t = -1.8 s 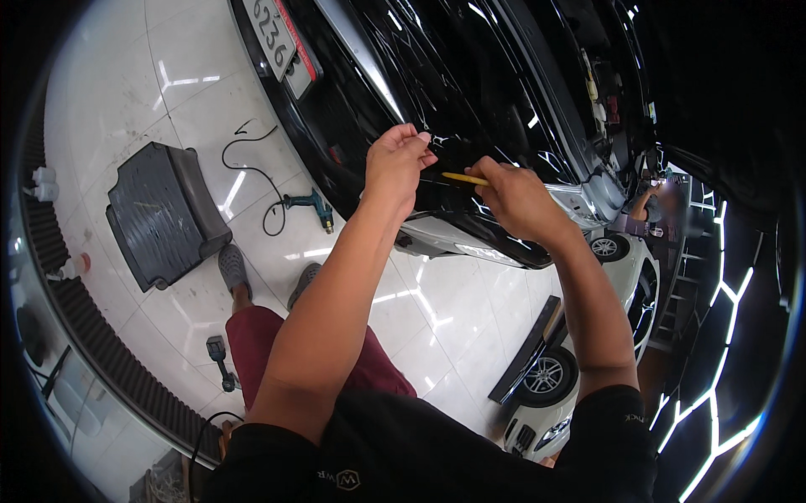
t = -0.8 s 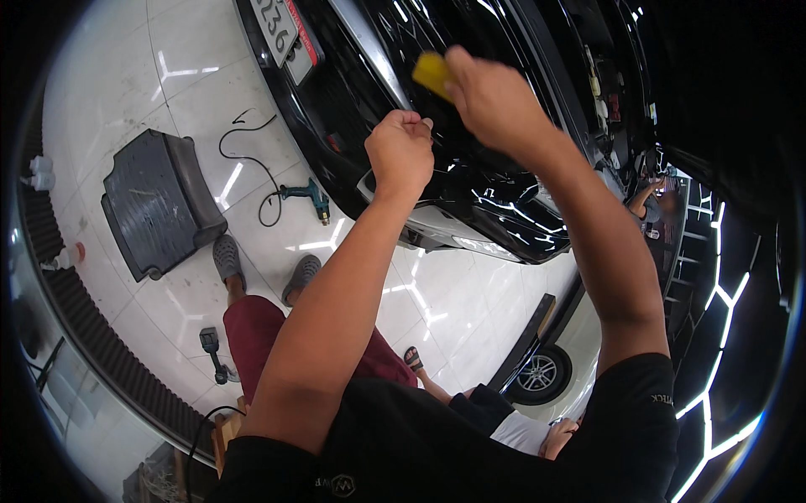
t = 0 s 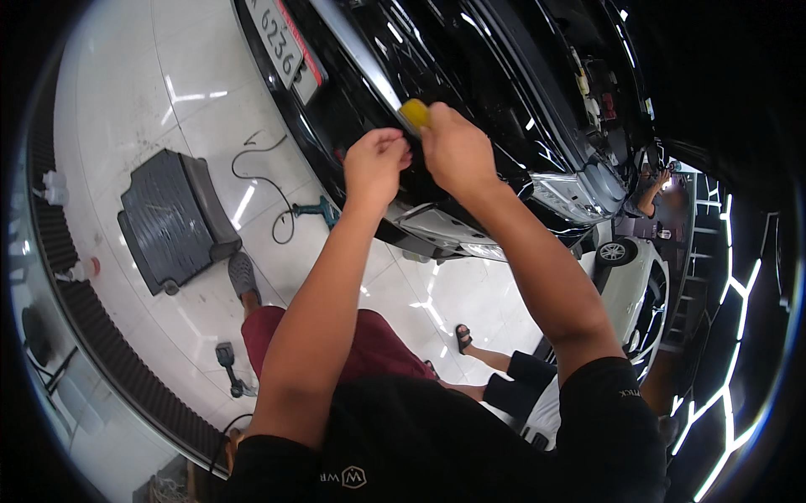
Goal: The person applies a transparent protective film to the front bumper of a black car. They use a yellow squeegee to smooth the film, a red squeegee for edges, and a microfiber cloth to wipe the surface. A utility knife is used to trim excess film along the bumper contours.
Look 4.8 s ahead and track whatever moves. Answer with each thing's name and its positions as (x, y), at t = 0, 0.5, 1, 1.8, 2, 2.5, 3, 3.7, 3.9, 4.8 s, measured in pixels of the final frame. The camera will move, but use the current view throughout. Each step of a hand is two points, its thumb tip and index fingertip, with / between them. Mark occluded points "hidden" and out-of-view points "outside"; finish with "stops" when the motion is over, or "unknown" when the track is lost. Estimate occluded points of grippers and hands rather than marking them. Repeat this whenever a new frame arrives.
yellow squeegee: (417, 116) (438, 109) (391, 106) (446, 169) (463, 157) (474, 155) (480, 171) (470, 142) (475, 145) (486, 159)
left hand: (401, 140)/(403, 134) (376, 127)/(390, 110) (378, 105)/(381, 93) (506, 29)/(521, 32) (499, 36)/(518, 45) (496, 34)/(517, 45) (513, 37)/(531, 53) (508, 189)/(507, 192) (505, 192)/(503, 195) (499, 189)/(493, 197)
right hand: (429, 126)/(441, 122) (441, 125)/(452, 126) (403, 130)/(410, 125) (430, 165)/(454, 172) (447, 151)/(474, 163) (465, 149)/(479, 160) (476, 162)/(480, 174) (454, 132)/(477, 154) (455, 135)/(482, 159) (479, 156)/(481, 167)

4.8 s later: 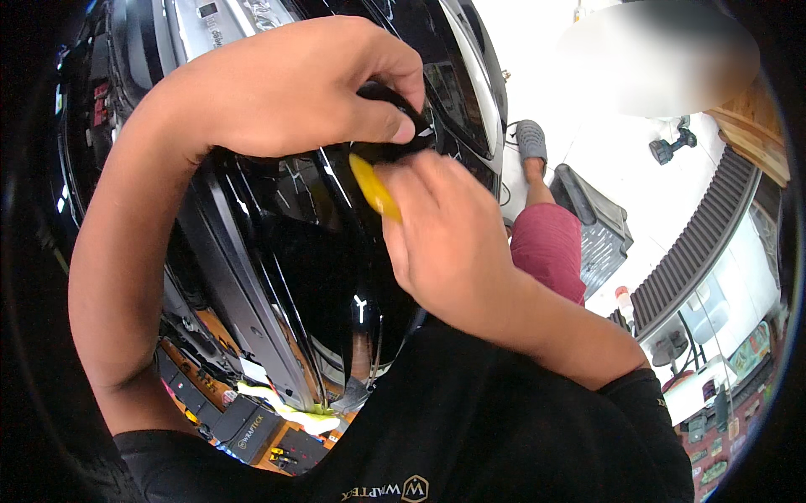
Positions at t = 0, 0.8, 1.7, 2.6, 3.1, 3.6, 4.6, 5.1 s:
yellow squeegee: (375, 189) (429, 145) (535, 242) (426, 261) (409, 281) (596, 285) (566, 169) (568, 157)
neon yellow microfiber cloth: (292, 412) (292, 412) (335, 216) (297, 348) (277, 197) (392, 254) (265, 386) (265, 386)
dark gray plastic stool: (594, 226) (594, 226) (594, 226) (594, 226) (594, 226) (594, 226) (558, 220) (545, 220)
left hand: (385, 125)/(394, 103) (228, 399)/(219, 393) (396, 219)/(377, 164) (282, 372)/(261, 353) (197, 209)/(174, 175) (444, 312)/(443, 293) (575, 241)/(562, 236) (559, 174)/(557, 171)
right hand: (390, 209)/(391, 180) (407, 147)/(422, 124) (540, 234)/(532, 214) (424, 256)/(428, 234) (412, 295)/(416, 270) (598, 285)/(595, 245) (580, 179)/(571, 141) (591, 171)/(564, 124)

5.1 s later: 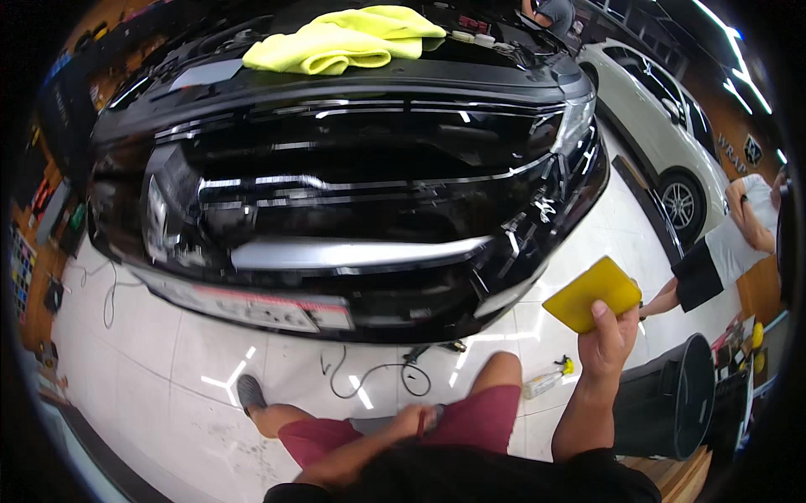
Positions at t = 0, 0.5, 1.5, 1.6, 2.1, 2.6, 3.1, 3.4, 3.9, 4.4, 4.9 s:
yellow squeegee: (592, 296) (608, 249) (454, 206) (451, 209) (424, 219) (494, 174) (463, 187) (446, 214) (504, 174) (445, 229) (444, 224)
dark gray plastic stool: (384, 428) (405, 430) stops
left hand: (435, 418)/(434, 416) (377, 235)/(380, 228) (405, 234)/(409, 242) (405, 234)/(409, 241) (403, 233)/(411, 230) (425, 227)/(429, 231) (429, 232)/(436, 240) (429, 238)/(433, 246) (414, 223)/(413, 194) (401, 228)/(408, 195) (398, 235)/(411, 177)
right hand: (599, 309)/(608, 274) (622, 258)/(615, 223) (470, 222)/(481, 210) (467, 224)/(478, 213) (453, 231)/(455, 221) (502, 187)/(511, 173) (475, 200)/(483, 180) (468, 223)/(470, 206) (506, 204)/(514, 192) (472, 238)/(479, 229) (477, 235)/(483, 226)

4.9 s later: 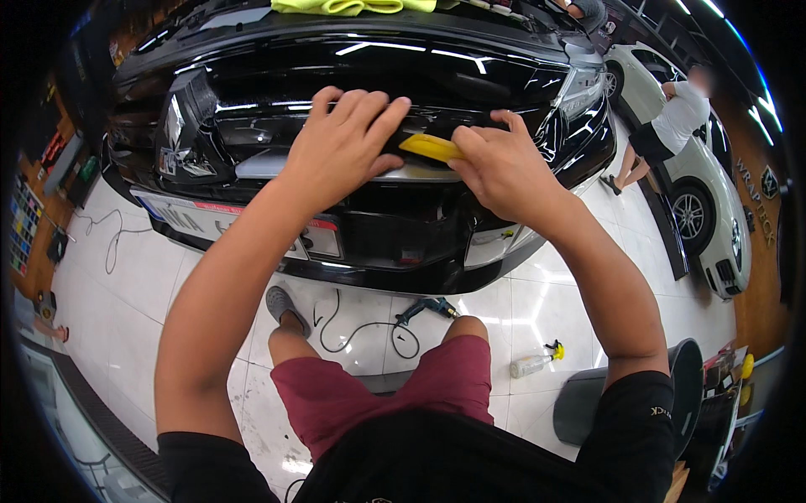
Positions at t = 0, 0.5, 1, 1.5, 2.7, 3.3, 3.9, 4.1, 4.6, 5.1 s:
yellow squeegee: (432, 148) (344, 117) (476, 160) (524, 163) (506, 147) (505, 151) (528, 152) (516, 147) (526, 142) (524, 145)
left hand: (389, 160)/(402, 101) (329, 229)/(312, 192) (233, 263)/(229, 250) (438, 133)/(455, 114) (426, 120)/(436, 105) (434, 125)/(441, 115) (471, 136)/(470, 123) (471, 137)/(468, 126) (479, 125)/(476, 119) (483, 129)/(489, 123)
right hand: (464, 162)/(470, 154) (362, 151)/(371, 138) (498, 170)/(489, 148) (538, 173)/(535, 148) (521, 153)/(522, 135) (517, 168)/(515, 142) (541, 167)/(533, 140) (531, 160)/(527, 135) stops

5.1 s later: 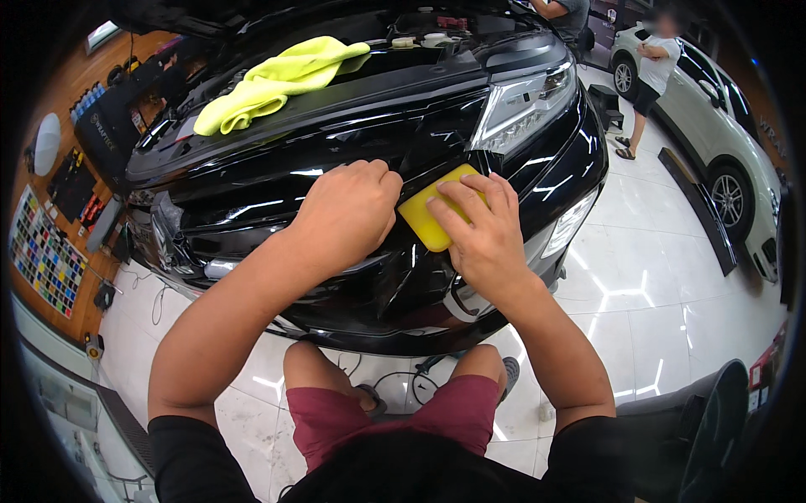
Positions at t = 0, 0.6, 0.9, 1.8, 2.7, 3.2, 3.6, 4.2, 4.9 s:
yellow squeegee: (438, 207) (447, 209) (440, 215) (423, 201) (355, 228) (322, 236) (368, 172) (405, 197) (592, 328)
neon yellow microfiber cloth: (277, 83) (277, 83) (277, 83) (277, 83) (277, 83) (277, 83) (287, 81) (226, 64) (278, 254)
left hand: (383, 204)/(387, 196) (399, 203)/(398, 194) (410, 194)/(407, 187) (368, 205)/(378, 191) (299, 229)/(304, 213) (278, 241)/(278, 223) (242, 137)/(231, 109) (135, 64)/(154, 62) (313, 252)/(300, 202)
right hand: (452, 227)/(438, 203) (456, 229)/(442, 204) (451, 233)/(437, 210) (445, 210)/(433, 188) (383, 236)/(377, 218) (340, 241)/(339, 224) (391, 190)/(382, 173) (437, 201)/(420, 184) (589, 326)/(590, 318)

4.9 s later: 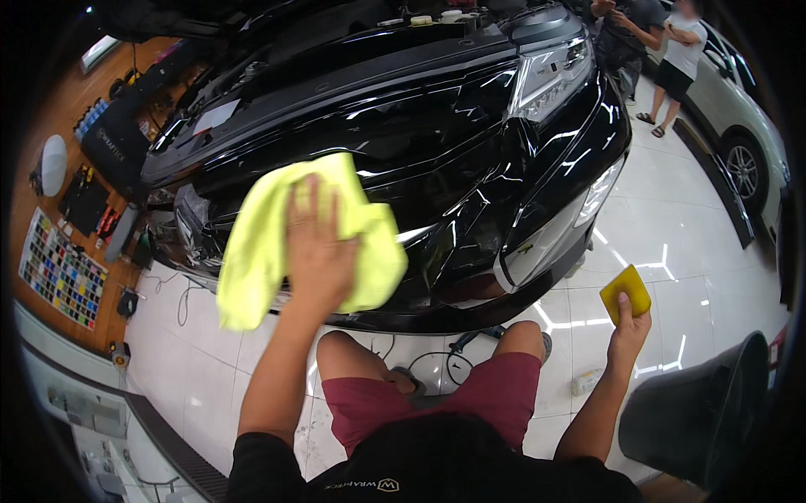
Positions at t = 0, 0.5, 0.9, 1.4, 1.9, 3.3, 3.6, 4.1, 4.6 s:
yellow squeegee: (625, 294) (562, 311) (549, 317) (556, 340) (530, 341) (494, 209) (485, 173) (568, 133) (491, 190)
neon yellow microfiber cloth: (309, 239) (405, 195) (212, 243) (240, 213) (484, 187) (296, 281) (290, 266) (389, 213) (312, 254)
left hand: (347, 233)/(332, 181) (448, 225)/(446, 165) (226, 228)/(206, 204) (237, 197)/(228, 170) (534, 216)/(535, 181) (305, 278)/(303, 245) (311, 279)/(305, 246) (471, 222)/(476, 177) (328, 247)/(338, 210)
right hand: (622, 292)/(622, 285) (558, 312)/(559, 302) (546, 318)/(545, 311) (555, 340)/(555, 331) (529, 342)/(528, 334) (516, 230)/(497, 208) (502, 189)/(478, 165) (551, 137)/(547, 117) (508, 196)/(498, 180)

